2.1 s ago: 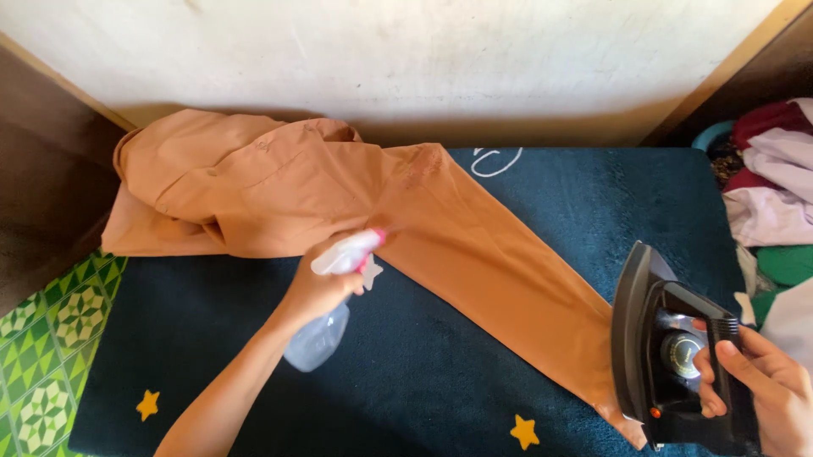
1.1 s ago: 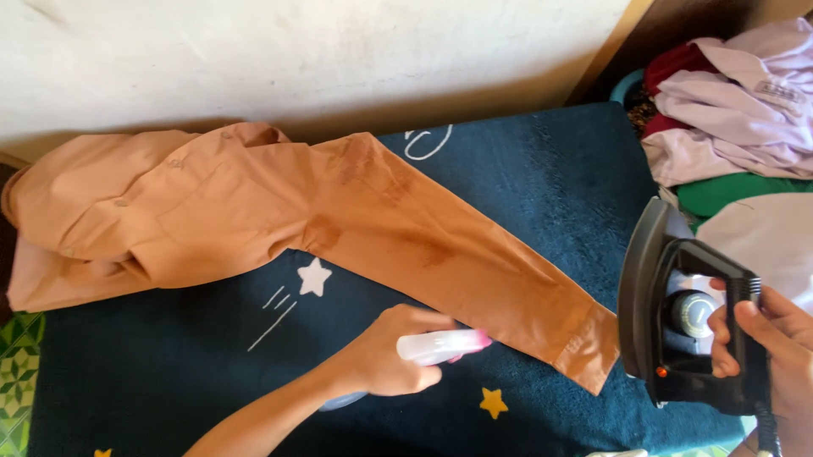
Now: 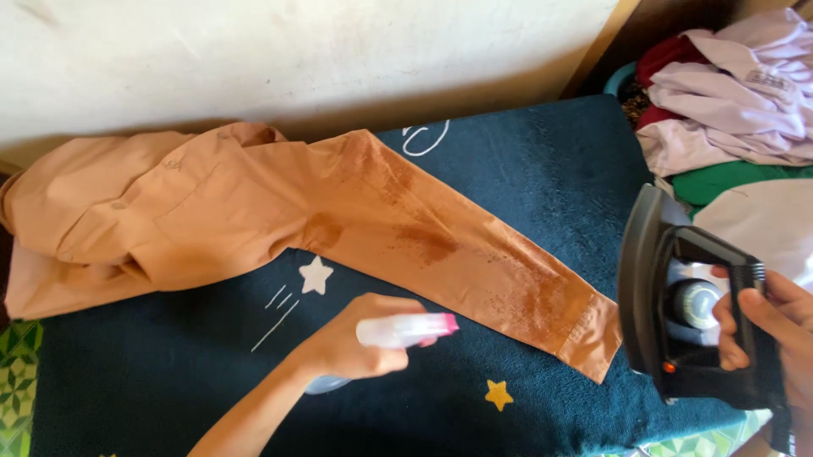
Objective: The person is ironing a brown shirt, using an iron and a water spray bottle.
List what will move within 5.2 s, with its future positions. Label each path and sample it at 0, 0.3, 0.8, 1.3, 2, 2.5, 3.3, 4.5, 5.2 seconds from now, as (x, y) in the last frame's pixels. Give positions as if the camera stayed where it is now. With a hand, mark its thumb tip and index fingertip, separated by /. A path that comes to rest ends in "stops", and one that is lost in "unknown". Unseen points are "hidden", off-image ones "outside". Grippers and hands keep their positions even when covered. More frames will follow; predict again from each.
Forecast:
black clothes iron: (686, 305) (722, 313) (624, 293) (551, 298) (437, 285) (477, 298) (492, 307) (475, 297) (367, 259)
clear spray bottle with pink nozzle: (368, 347) (427, 354) (268, 342) (190, 327) (128, 321) stops
left hand: (402, 359)/(428, 342) (458, 367)/(479, 348) (304, 323)/(325, 281) (203, 312)/(186, 270) (136, 370)/(68, 384) (356, 256)/(355, 235) (369, 177)/(379, 164) (306, 227)/(325, 194) (284, 239)/(285, 236)
right hand: (745, 294)/(722, 284) (788, 305)/(770, 298) (675, 281)/(649, 266) (563, 288)/(550, 278) (420, 270)/(425, 277) (469, 288)/(475, 294) (491, 299)/(479, 300) (468, 287)/(463, 287) (343, 237)/(356, 247)

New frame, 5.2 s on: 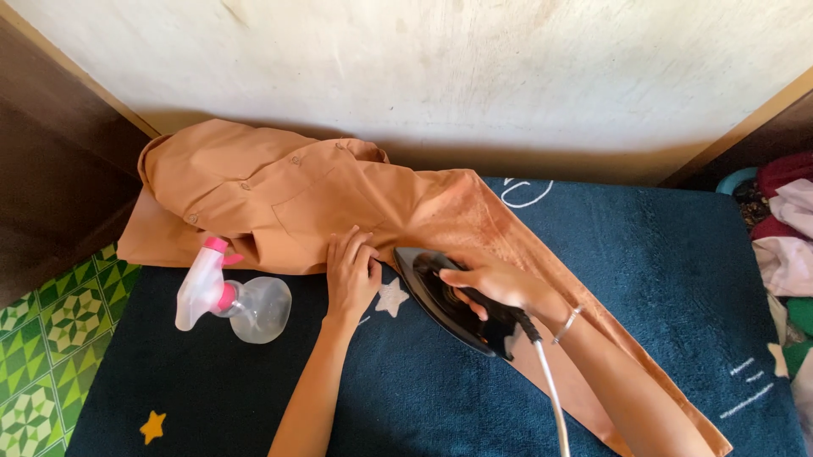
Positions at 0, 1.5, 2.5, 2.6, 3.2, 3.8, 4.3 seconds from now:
black clothes iron: (457, 300) (443, 293) (526, 342) (502, 326) (419, 271) stops
right hand: (440, 272)/(448, 285) (426, 263)/(434, 273) (523, 314)/(518, 325) (495, 300)/(489, 310) (408, 233)/(404, 235) (408, 233)/(404, 240) (403, 234)/(412, 251)

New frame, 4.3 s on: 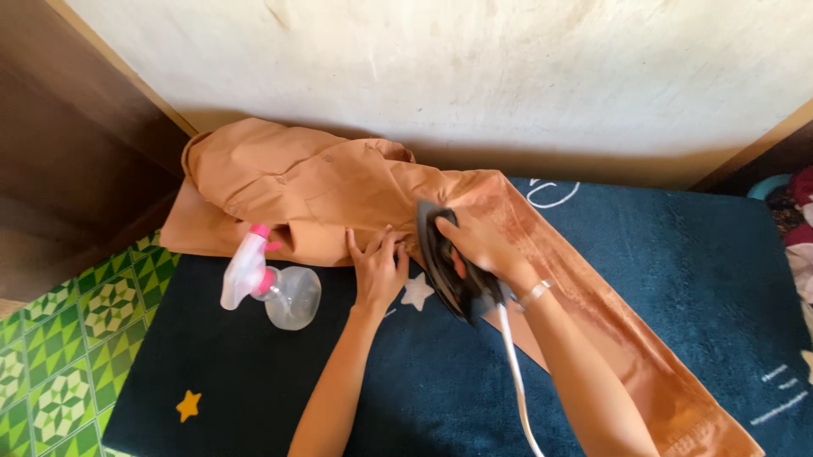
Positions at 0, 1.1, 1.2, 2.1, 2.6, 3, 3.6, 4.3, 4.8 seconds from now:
black clothes iron: (453, 263) (447, 256) (448, 259) (453, 267) (450, 267) (454, 307) (459, 293) (452, 301) (449, 262)
right hand: (440, 223)/(447, 241) (434, 212)/(437, 225) (435, 215)/(438, 230) (449, 230)/(440, 241) (444, 226)/(434, 240) (448, 268)/(438, 285) (453, 252)/(442, 267) (447, 259)/(434, 274) (447, 216)/(435, 230)

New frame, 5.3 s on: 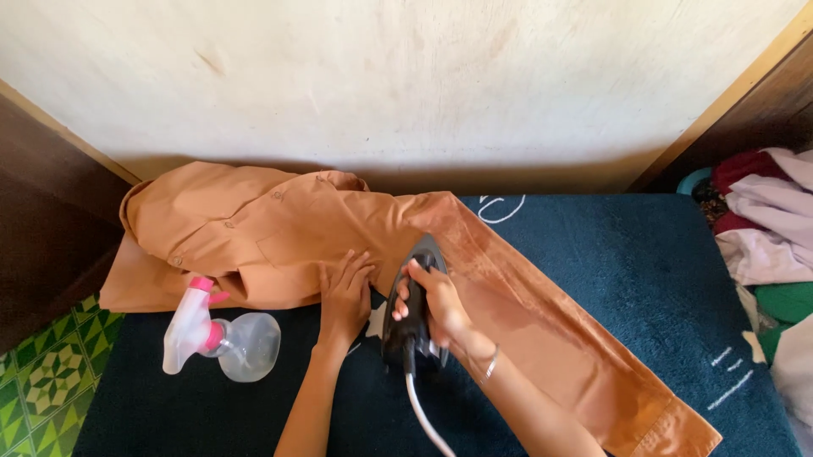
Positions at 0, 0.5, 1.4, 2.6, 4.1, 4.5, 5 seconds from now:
black clothes iron: (415, 307) (421, 318) (432, 249) (434, 234) (435, 309) (435, 282) (451, 298)
left hand: (364, 280)/(370, 267) (366, 284)/(376, 271) (365, 289)/(373, 276) (371, 280)/(377, 269) (386, 278)/(382, 247) (385, 274)/(384, 250) (434, 202)/(430, 197)
right hand: (413, 261)/(404, 272) (420, 270)/(412, 281) (436, 200)/(428, 211) (439, 181)/(432, 195) (439, 258)/(426, 278) (442, 234)/(426, 249) (461, 247)/(450, 255)

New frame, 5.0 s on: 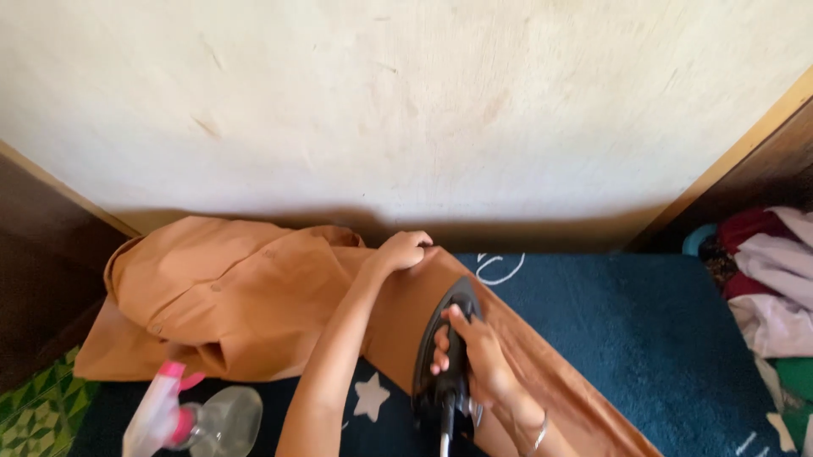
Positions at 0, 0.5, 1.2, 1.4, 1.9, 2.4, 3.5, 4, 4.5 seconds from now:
black clothes iron: (447, 361) (446, 343) (425, 265) (424, 260) (410, 360) (425, 283) (434, 255) (411, 338) (426, 332)
left hand: (432, 249)/(429, 243) (408, 239)/(414, 243) (375, 259)/(385, 242) (372, 319)/(381, 295) (341, 327)/(352, 311) (365, 324)/(371, 308) (374, 321)/(369, 292) (356, 318)/(359, 290) (360, 317)/(362, 293)
right hand: (457, 306)/(445, 313) (450, 292)/(434, 308) (431, 208)/(421, 223) (437, 199)/(427, 215) (415, 306)/(403, 325) (433, 226)/(422, 242) (446, 196)/(435, 214) (415, 287)/(405, 306) (428, 293)/(425, 291)

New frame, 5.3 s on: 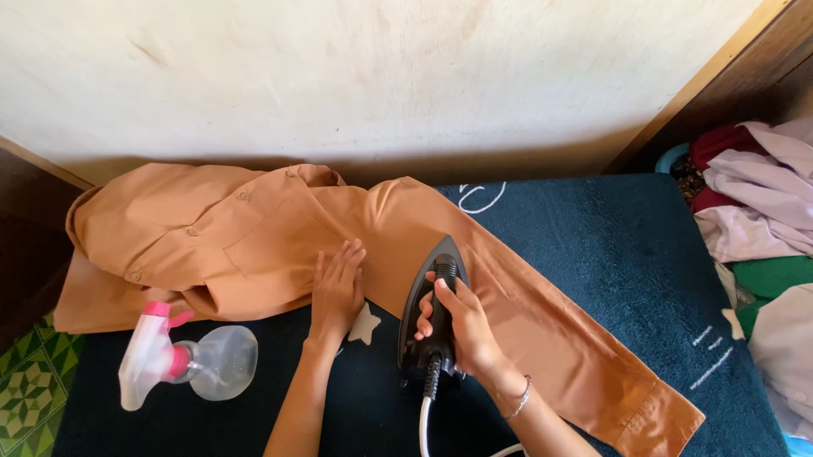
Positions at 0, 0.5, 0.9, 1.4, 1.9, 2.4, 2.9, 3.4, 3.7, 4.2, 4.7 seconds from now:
black clothes iron: (433, 315) (442, 254) (451, 234) (452, 239) (459, 214) (453, 287) (455, 325) (453, 239) (438, 214) (434, 212) (443, 237)
left hand: (356, 269)/(359, 250) (384, 281)/(376, 249) (387, 284)/(379, 250) (384, 279)/(376, 247) (383, 279)/(377, 247) (375, 275)/(370, 247) (372, 274)/(365, 246) (373, 274)/(367, 247) stops
right hand: (440, 278)/(425, 276) (455, 210)/(444, 211) (463, 186)/(447, 192) (462, 184)/(450, 198) (463, 160)/(452, 180) (444, 239)/(434, 257) (442, 317)/(442, 298) (453, 218)/(454, 207) (439, 187)/(440, 176) (428, 184)/(437, 178) (432, 210)/(439, 202)

